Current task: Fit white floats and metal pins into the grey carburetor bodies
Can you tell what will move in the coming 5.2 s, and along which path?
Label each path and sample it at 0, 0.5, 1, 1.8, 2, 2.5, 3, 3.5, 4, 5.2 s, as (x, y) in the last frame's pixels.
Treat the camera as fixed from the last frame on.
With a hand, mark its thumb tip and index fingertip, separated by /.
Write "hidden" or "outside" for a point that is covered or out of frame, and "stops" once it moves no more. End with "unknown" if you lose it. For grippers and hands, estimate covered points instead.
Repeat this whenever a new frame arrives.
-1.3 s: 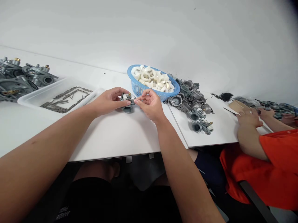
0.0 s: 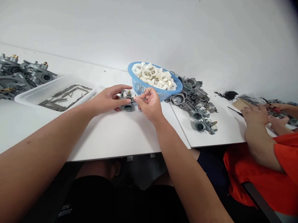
left hand: (133, 103)/(133, 89) (132, 99)/(132, 86) (132, 104)/(131, 94) (131, 107)/(130, 91) (131, 106)/(129, 91) (131, 106)/(130, 92) (130, 106)/(131, 91) (129, 105)/(132, 93) (130, 105)/(130, 93) (137, 110)/(135, 99)

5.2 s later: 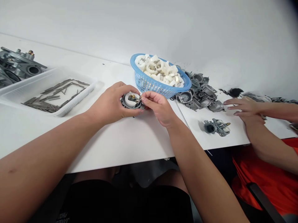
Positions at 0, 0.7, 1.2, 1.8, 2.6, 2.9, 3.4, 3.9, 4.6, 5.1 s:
grey carburetor body with white float: (132, 102) (134, 103) (134, 106) (138, 115) (139, 115) (140, 111) (142, 115) (142, 115) (142, 113) (140, 111)
thin metal hinge pin: (140, 98) (141, 98) hidden hidden hidden (145, 111) (149, 114) (150, 113) (148, 112) (147, 109)
left hand: (142, 110)/(139, 97) (142, 106)/(141, 97) (143, 101)/(132, 103) (147, 116)/(131, 116) (147, 118)/(133, 117) (148, 116)/(142, 110) (145, 121)/(150, 107) (144, 121)/(149, 106) (147, 118)/(151, 106) (145, 116)/(150, 102)
right hand: (140, 98)/(142, 100) (140, 95)/(142, 99) (138, 97)/(138, 99) (139, 132)/(141, 107) (141, 129)/(141, 108) (154, 112)/(149, 107) (152, 113)/(152, 115) (155, 113)/(154, 116) (154, 112)/(151, 114) (154, 110)/(151, 113)

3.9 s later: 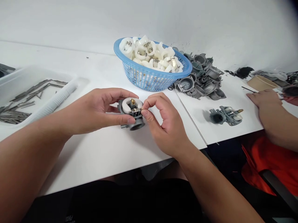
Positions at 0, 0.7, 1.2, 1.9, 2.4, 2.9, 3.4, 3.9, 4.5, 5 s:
grey carburetor body with white float: (132, 113) (131, 111) (129, 109) (133, 107) (135, 107) (133, 108) (133, 114) (147, 184) outside (146, 198)
thin metal hinge pin: (140, 110) (139, 109) (135, 106) (140, 103) (145, 103) (141, 106) (143, 130) (148, 187) hidden hidden
left hand: (134, 120)/(140, 101) (137, 117)/(142, 101) (134, 115)/(141, 96) (137, 113)/(141, 99) (142, 112)/(143, 101) (139, 114)/(139, 98) (146, 125)/(138, 103) (136, 188)/(134, 155) outside outside/(148, 205)
right hand: (146, 109)/(144, 114) (146, 107)/(143, 111) (144, 105)/(142, 110) (148, 102)/(142, 102) (152, 102)/(146, 102) (152, 108)/(152, 106) (124, 132)/(139, 97) (134, 213)/(137, 162) (151, 173)/(127, 188) (152, 155)/(126, 180)

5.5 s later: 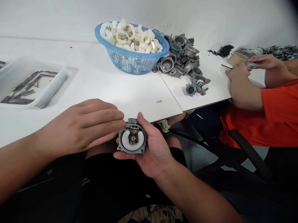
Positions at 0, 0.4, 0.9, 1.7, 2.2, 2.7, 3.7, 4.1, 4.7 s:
grey carburetor body with white float: (132, 138) (135, 135) (140, 138) (146, 134) (118, 107) (76, 102) (56, 117) (58, 118) (63, 117)
thin metal hinge pin: (128, 123) (123, 122) (97, 102) (100, 73) (98, 55) stops
left hand: (118, 130)/(127, 128) (111, 127)/(121, 126) (93, 105)/(90, 110) (94, 83)/(87, 73) (86, 135)/(69, 100) (91, 114)/(65, 89) (65, 129)/(58, 97) (51, 123)/(60, 104) (52, 119)/(65, 102)
right hand: (138, 113)/(123, 124) (140, 113)/(125, 124) (145, 112)/(132, 126) (151, 113)/(141, 122) (124, 85)/(115, 93) (93, 78)/(72, 85) (64, 119)/(73, 109) (62, 125)/(82, 114) (59, 130)/(86, 114)

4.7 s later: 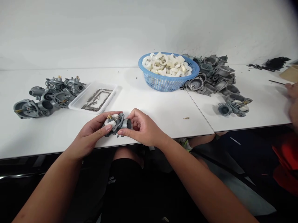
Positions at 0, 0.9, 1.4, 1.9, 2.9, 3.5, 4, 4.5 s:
left hand: (111, 124)/(118, 113) (117, 127)/(119, 112) (121, 124)/(121, 108) (118, 123)/(114, 108) (119, 120)/(116, 109) (117, 118)/(115, 109) (118, 118)/(117, 109) (118, 121)/(117, 110)
right hand: (118, 133)/(130, 124) (118, 132)/(128, 123) (118, 133)/(129, 122) (115, 132)/(129, 122) (109, 134)/(126, 124) (110, 133)/(127, 125) stops

